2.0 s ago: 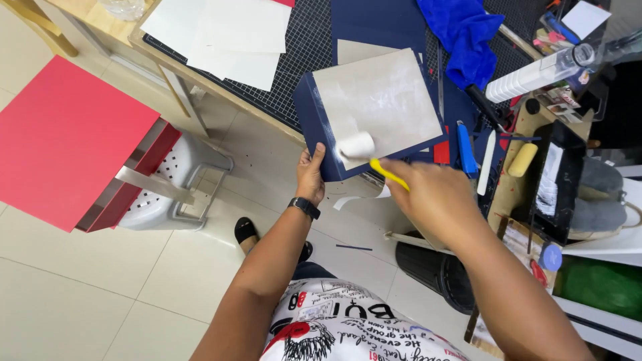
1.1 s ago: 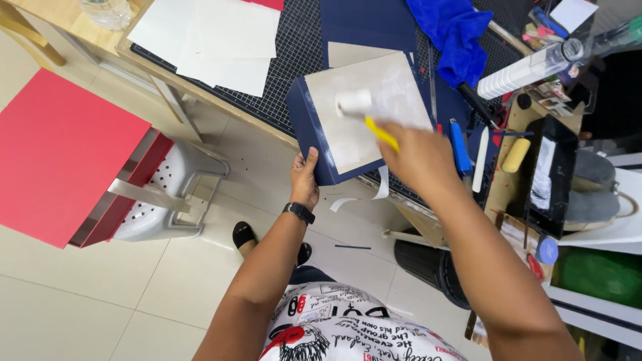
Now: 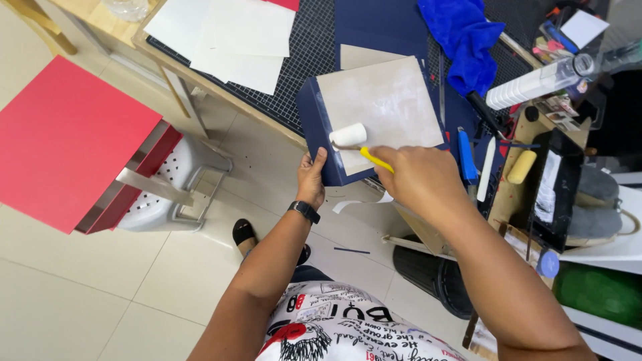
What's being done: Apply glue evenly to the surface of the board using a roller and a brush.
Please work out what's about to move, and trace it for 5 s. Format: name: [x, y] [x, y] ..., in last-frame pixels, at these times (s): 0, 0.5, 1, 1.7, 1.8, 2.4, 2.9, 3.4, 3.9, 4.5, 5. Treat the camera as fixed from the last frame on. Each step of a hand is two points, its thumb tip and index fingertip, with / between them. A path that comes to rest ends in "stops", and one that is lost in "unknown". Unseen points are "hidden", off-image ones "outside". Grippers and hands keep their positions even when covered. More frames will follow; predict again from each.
navy box with beige board face: [373, 116] [371, 111] [368, 86] [373, 116] stops
small white roller with yellow handle: [364, 150] [352, 111] [345, 96] [360, 137] [365, 153] [379, 186] [377, 183] [372, 171] [365, 149] [398, 111] [421, 118]
right hand: [382, 171]/[374, 156] [367, 128]/[360, 115] [362, 114]/[355, 100] [376, 159]/[369, 144] [380, 180]/[371, 165] [397, 208]/[387, 194] [393, 204]/[383, 190] [391, 191]/[382, 175] [380, 174]/[370, 157] [412, 133]/[406, 118] [435, 140]/[426, 127]

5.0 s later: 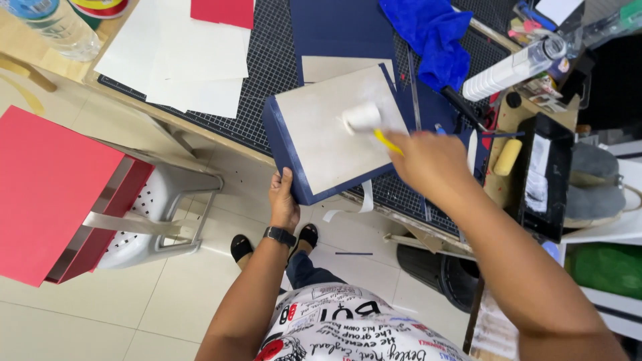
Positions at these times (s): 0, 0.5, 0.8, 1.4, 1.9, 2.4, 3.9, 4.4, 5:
small white roller with yellow handle: [378, 133] [413, 140] [404, 87] [432, 126] [413, 83] [428, 56] [319, 78] [330, 80] [349, 115]
right hand: [394, 156]/[385, 141] [431, 158]/[419, 145] [419, 104]/[411, 90] [451, 146]/[436, 130] [429, 98]/[417, 83] [455, 63]/[438, 49] [345, 74]/[322, 70] [359, 78]/[335, 73] [376, 111]/[353, 109]

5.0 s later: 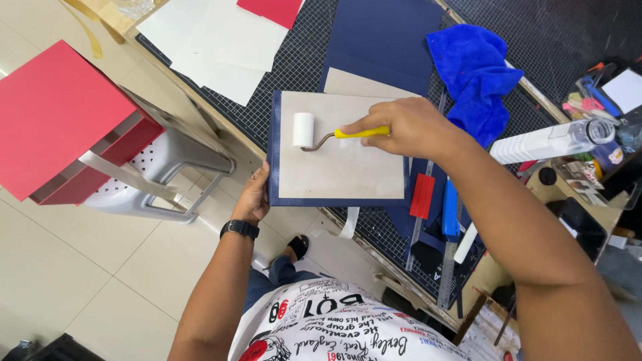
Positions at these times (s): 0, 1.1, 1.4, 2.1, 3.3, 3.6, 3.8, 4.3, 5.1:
small white roller with yellow handle: [337, 133] [369, 175] [369, 151] [370, 175] [332, 182] [400, 180] [334, 191] [353, 192] [351, 195]
right hand: [365, 138]/[343, 129] [403, 192]/[377, 182] [396, 170]/[377, 165] [399, 198]/[384, 187] [366, 191]/[341, 182] [430, 191]/[407, 178] [367, 197]/[344, 189] [384, 200]/[362, 188] [380, 204]/[361, 194]

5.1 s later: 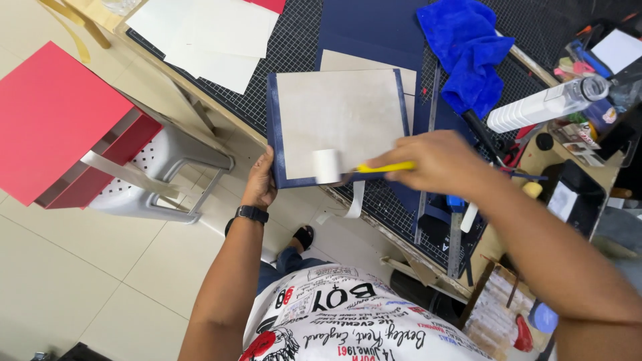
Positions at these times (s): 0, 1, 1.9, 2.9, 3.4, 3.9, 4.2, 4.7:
navy box with beige board face: [340, 126] [338, 127] [339, 127] [333, 126] [328, 121] [323, 123] [336, 131] [337, 125]
small white roller with yellow handle: [360, 168] [415, 159] [434, 158] [538, 182] [578, 266] [561, 246] [591, 237] [438, 161]
left hand: [272, 143]/[278, 158] [269, 146]/[282, 150] [273, 148]/[283, 156] [269, 148]/[289, 142] [277, 145]/[290, 136] [280, 140]/[298, 144] [273, 139]/[293, 150] [273, 138]/[292, 144]
right hand: [389, 174]/[370, 166] [445, 167]/[424, 155] [465, 170]/[440, 155] [554, 216]/[560, 188] [579, 279]/[585, 272] [566, 264]/[571, 251] [593, 260]/[607, 244] [466, 166]/[449, 163]

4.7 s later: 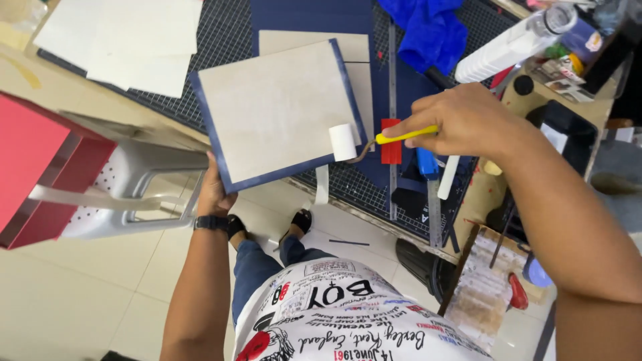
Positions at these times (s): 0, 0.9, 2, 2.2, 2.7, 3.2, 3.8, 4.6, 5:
small white roller with yellow handle: [378, 139] [358, 141] [258, 175] [325, 153] [383, 140] [387, 143] [421, 148] [358, 117] [354, 122]
left hand: [209, 141]/[236, 142] [215, 149]/[232, 150] [215, 146]/[231, 153] [217, 147]/[234, 150] [213, 144]/[232, 146] [214, 144]/[236, 144] [212, 150]/[236, 140] [213, 143]/[228, 150] [221, 149]/[233, 156]
right hand: [408, 140]/[391, 140] [389, 144]/[367, 136] [288, 178]/[266, 173] [354, 157]/[330, 148] [414, 148]/[394, 136] [416, 152]/[396, 139] [443, 171]/[432, 145] [369, 138]/[366, 118] [365, 141]/[366, 122]

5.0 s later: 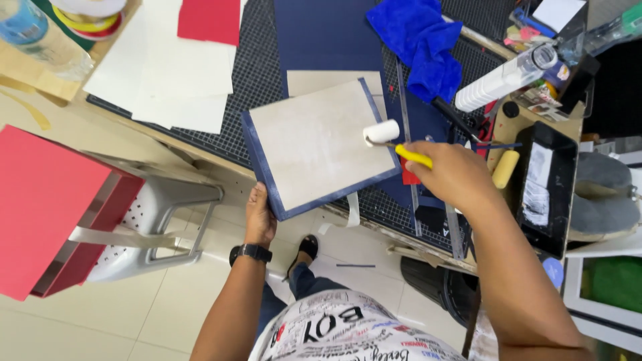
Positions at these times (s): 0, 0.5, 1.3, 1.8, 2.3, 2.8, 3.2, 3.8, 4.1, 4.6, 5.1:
navy box with beige board face: [320, 146] [317, 143] [319, 140] [317, 141] [315, 142] [312, 134] [311, 135] [314, 141] stops
small white roller with yellow handle: [399, 148] [400, 185] [325, 181] [307, 229] [282, 196] [253, 141] [249, 136] [333, 195] [346, 179] [336, 186] [407, 155]
right hand: [413, 164]/[408, 148] [416, 211]/[407, 187] [338, 207]/[335, 189] [320, 258]/[317, 237] [295, 222]/[291, 201] [263, 159]/[264, 144] [260, 153]/[261, 136] [356, 213]/[337, 196] [375, 181]/[355, 178] [365, 185]/[344, 184] [438, 160]/[409, 152]

